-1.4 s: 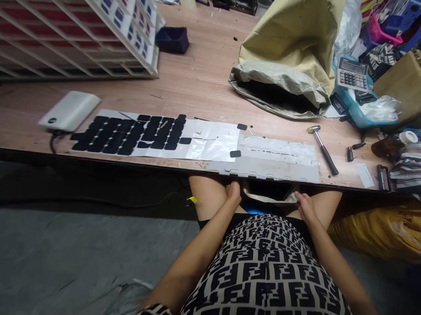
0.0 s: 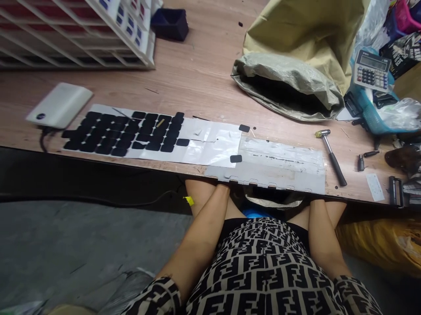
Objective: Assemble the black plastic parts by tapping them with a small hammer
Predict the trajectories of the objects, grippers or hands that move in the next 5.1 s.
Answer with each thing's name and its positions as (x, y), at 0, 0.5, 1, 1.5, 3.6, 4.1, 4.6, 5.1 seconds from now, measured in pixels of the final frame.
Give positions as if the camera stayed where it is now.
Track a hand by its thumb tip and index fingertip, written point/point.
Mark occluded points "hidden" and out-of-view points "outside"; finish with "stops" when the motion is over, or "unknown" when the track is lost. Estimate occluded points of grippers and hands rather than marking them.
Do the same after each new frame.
yellow sack of black parts: (296, 61) (296, 61) (296, 61) (296, 61) (304, 46) (305, 36) (300, 60) (299, 66)
black plastic part: hidden hidden hidden hidden (262, 123) (262, 123) (262, 123) (264, 133)

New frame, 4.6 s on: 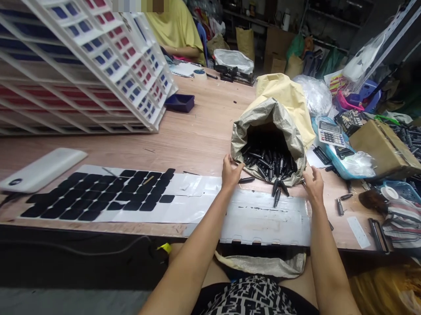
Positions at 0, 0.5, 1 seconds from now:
black plastic part: (247, 180) (248, 186) (258, 205)
right hand: (305, 172)/(310, 167) (316, 212)/(321, 205) (313, 204)/(316, 199)

